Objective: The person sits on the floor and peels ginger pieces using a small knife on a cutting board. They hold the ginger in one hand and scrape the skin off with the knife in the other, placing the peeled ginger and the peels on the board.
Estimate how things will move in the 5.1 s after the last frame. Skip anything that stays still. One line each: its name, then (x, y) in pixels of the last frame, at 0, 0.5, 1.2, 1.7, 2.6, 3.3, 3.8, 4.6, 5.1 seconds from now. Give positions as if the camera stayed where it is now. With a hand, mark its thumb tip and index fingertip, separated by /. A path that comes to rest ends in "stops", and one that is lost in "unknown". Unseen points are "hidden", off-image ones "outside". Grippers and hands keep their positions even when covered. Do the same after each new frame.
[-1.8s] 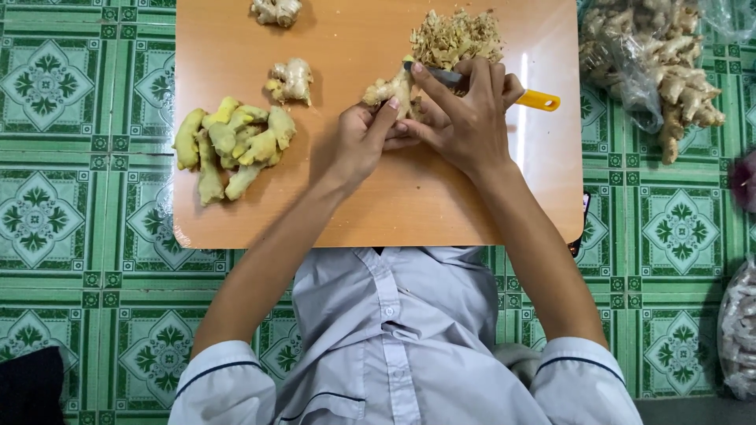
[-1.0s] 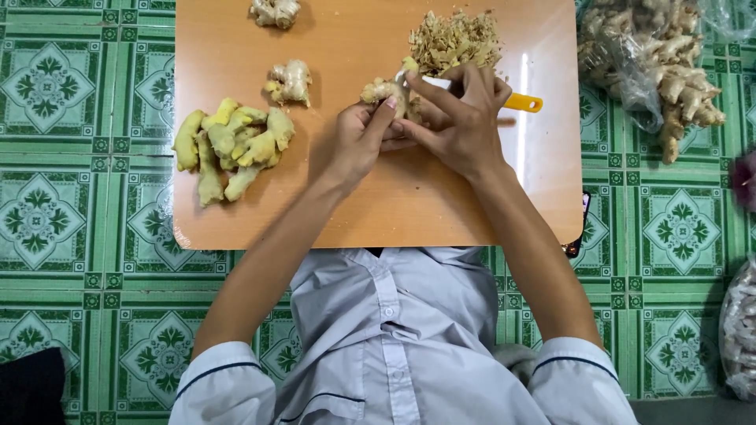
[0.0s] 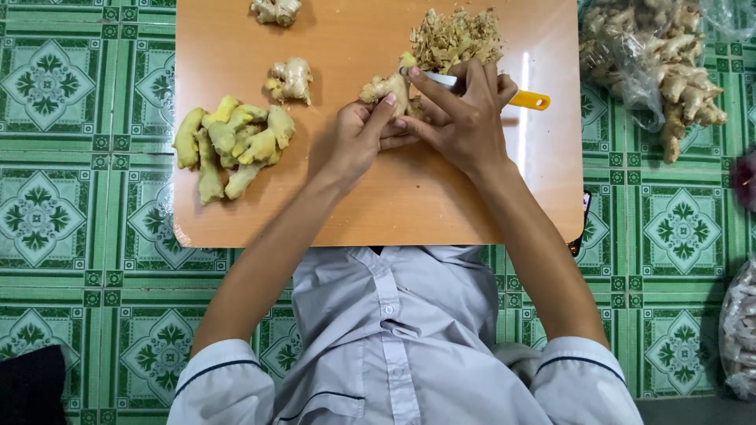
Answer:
partly peeled branching ginger root: (393, 90) (394, 88) (397, 87) (396, 88) (399, 94) (400, 97) (403, 103) (407, 107) (409, 112)
left hand: (394, 103)/(407, 106) (395, 103)/(407, 109) (388, 96)/(404, 89) (378, 92)/(389, 79) (383, 97)/(393, 80) (383, 99)/(394, 83) (384, 99)/(397, 84) (388, 100)/(399, 83) (392, 105)/(406, 93)
right hand: (396, 119)/(408, 74) (401, 124)/(410, 82) (402, 123)/(420, 68) (395, 131)/(418, 70) (400, 130)/(409, 77) (403, 131)/(408, 92) (402, 138)/(416, 82) (399, 139)/(409, 93) (404, 151)/(404, 119)

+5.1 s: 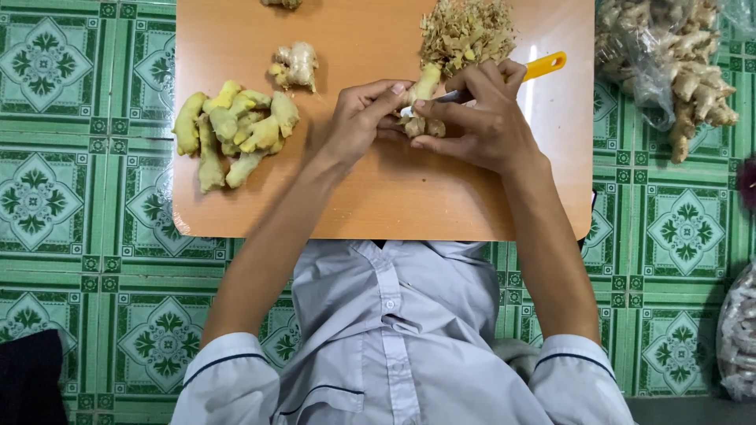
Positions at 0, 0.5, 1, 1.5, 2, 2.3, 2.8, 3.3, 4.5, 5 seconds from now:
partly peeled branching ginger root: (419, 102) (409, 75) (405, 76) (407, 82) (414, 90) stops
small knife with yellow handle: (484, 86) (518, 68) (526, 71) (494, 74) (488, 81) (492, 75) (491, 76) (489, 80) stops
left hand: (402, 94)/(416, 82) (396, 87)/(397, 57) (395, 86)/(393, 54) (394, 87)/(400, 64) (401, 95)/(410, 69) stops
right hand: (412, 142)/(414, 109) (446, 81)/(456, 51) (438, 80)/(460, 51) (417, 112)/(436, 43) (456, 80)/(440, 47) (461, 70)/(449, 63) (405, 122)/(427, 65) (404, 123)/(423, 71) (407, 126)/(426, 69) (411, 133)/(429, 72)

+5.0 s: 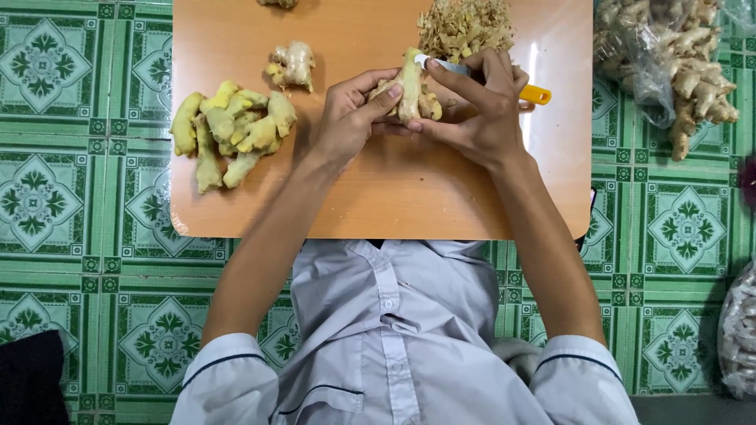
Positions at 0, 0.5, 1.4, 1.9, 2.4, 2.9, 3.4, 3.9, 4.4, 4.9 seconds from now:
partly peeled branching ginger root: (410, 90) (410, 89) (410, 97) (409, 102) (407, 93) (401, 78) (388, 68) (387, 65) (377, 61) (381, 66)
small knife with yellow handle: (484, 78) (484, 76) (485, 76) (474, 86) (473, 79) (495, 69) (492, 70) (487, 73) (488, 69) (458, 71)
left hand: (398, 92)/(408, 73) (397, 88)/(411, 76) (398, 92)/(412, 80) (397, 94)/(413, 85) (395, 89)/(409, 79) (397, 90)/(396, 53) (384, 81)/(379, 43) (388, 85)/(371, 36) (380, 79)/(379, 58) (393, 86)/(389, 51)
right hand: (409, 131)/(427, 69) (406, 125)/(425, 65) (409, 138)/(429, 76) (410, 146)/(423, 105) (425, 140)/(439, 83) (438, 97)/(439, 52) (439, 111)/(432, 65) (467, 82)/(463, 58) (472, 65)/(487, 61) (456, 84)/(456, 55)

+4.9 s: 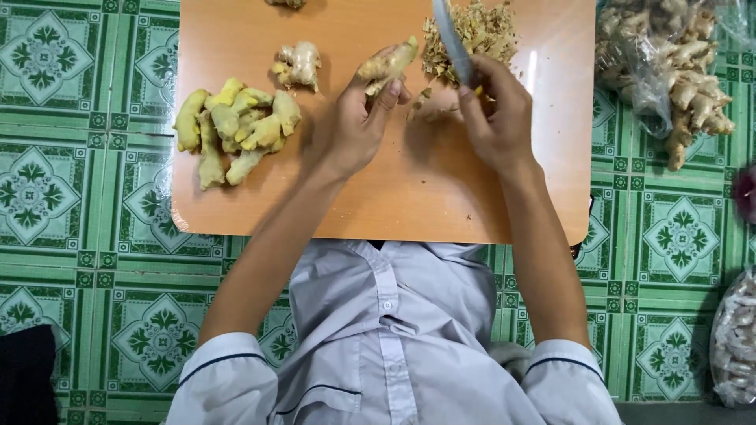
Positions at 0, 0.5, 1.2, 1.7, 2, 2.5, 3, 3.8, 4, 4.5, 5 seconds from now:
partly peeled branching ginger root: (387, 66) (397, 75) (405, 86) (406, 88) (409, 87) (407, 92) (406, 92) (404, 82) (399, 81) (392, 71) (401, 72)
small knife with yellow handle: (464, 73) (444, 80) (439, 77) (438, 75) (439, 75) (438, 87) (436, 85) (449, 85) (438, 90) (448, 82) (429, 80)
left hand: (399, 86)/(396, 52) (409, 95)/(409, 56) (416, 103)/(418, 74) (416, 106)/(416, 76) (418, 105)/(420, 77) (417, 108)/(417, 75) (419, 106)/(420, 76) (414, 112)/(411, 56) (409, 96)/(411, 57) (408, 102)/(387, 48) (410, 96)/(411, 69)
right hand: (462, 87)/(463, 58) (443, 91)/(446, 53) (439, 86)/(445, 43) (435, 86)/(439, 39) (437, 88)/(442, 41) (437, 91)/(426, 43) (431, 94)/(425, 46) (444, 95)/(449, 40) (433, 97)/(435, 50) (445, 88)/(445, 49) (437, 97)/(418, 64)

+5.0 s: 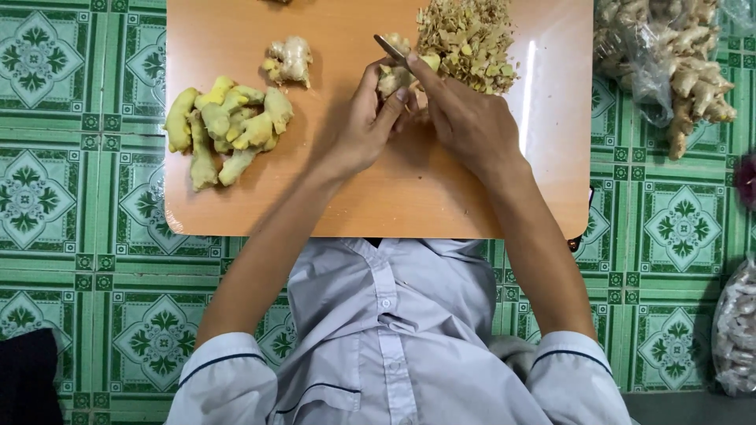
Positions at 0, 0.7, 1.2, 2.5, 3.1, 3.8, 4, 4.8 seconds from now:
small knife with yellow handle: (425, 74) (426, 71) (425, 74) (464, 92) (469, 108) stops
left hand: (406, 91)/(407, 62) (402, 91)/(403, 55) (409, 91)/(407, 56) (393, 87)/(390, 47) (403, 97)/(401, 63) (410, 102)/(408, 63) (410, 106)/(412, 69) (410, 105)/(417, 78)
right hand: (434, 91)/(414, 57) (429, 91)/(416, 51) (426, 88)/(414, 46) (466, 97)/(458, 78) (467, 114)/(471, 99) (464, 125)/(475, 122) (465, 124)/(477, 122) (464, 118)/(477, 135)

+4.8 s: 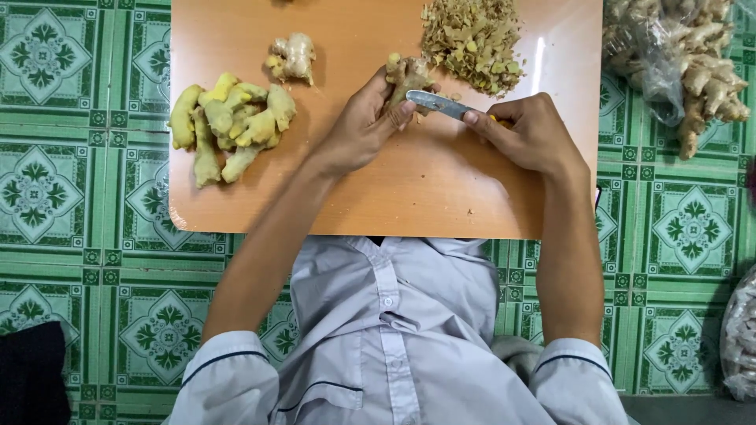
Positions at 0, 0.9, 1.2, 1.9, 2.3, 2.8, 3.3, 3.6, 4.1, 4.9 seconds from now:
partly peeled branching ginger root: (408, 80) (398, 85) (396, 86) (386, 76) (380, 71) (369, 63) (387, 78) (398, 86) (372, 92) (348, 199)
small knife with yellow handle: (477, 114) (476, 111) (475, 111) (482, 96) (490, 88) (481, 96) (491, 90) (492, 91) (506, 86) (510, 84)
left hand: (413, 108)/(421, 80) (413, 105)/(409, 75) (414, 105)/(408, 75) (398, 78)/(400, 65) (402, 78)/(394, 66) (378, 64)/(379, 61) (406, 84)/(409, 51) (413, 95)/(416, 78) (364, 71)/(385, 65) (326, 178)/(355, 174)
right hand: (469, 120)/(481, 137) (463, 110)/(483, 123) (463, 110)/(483, 122) (473, 94)/(498, 105) (481, 86)/(511, 104) (472, 93)/(511, 111) (478, 88)/(504, 88) (478, 90)/(502, 107) (491, 85)/(501, 92) (499, 82)/(511, 78)

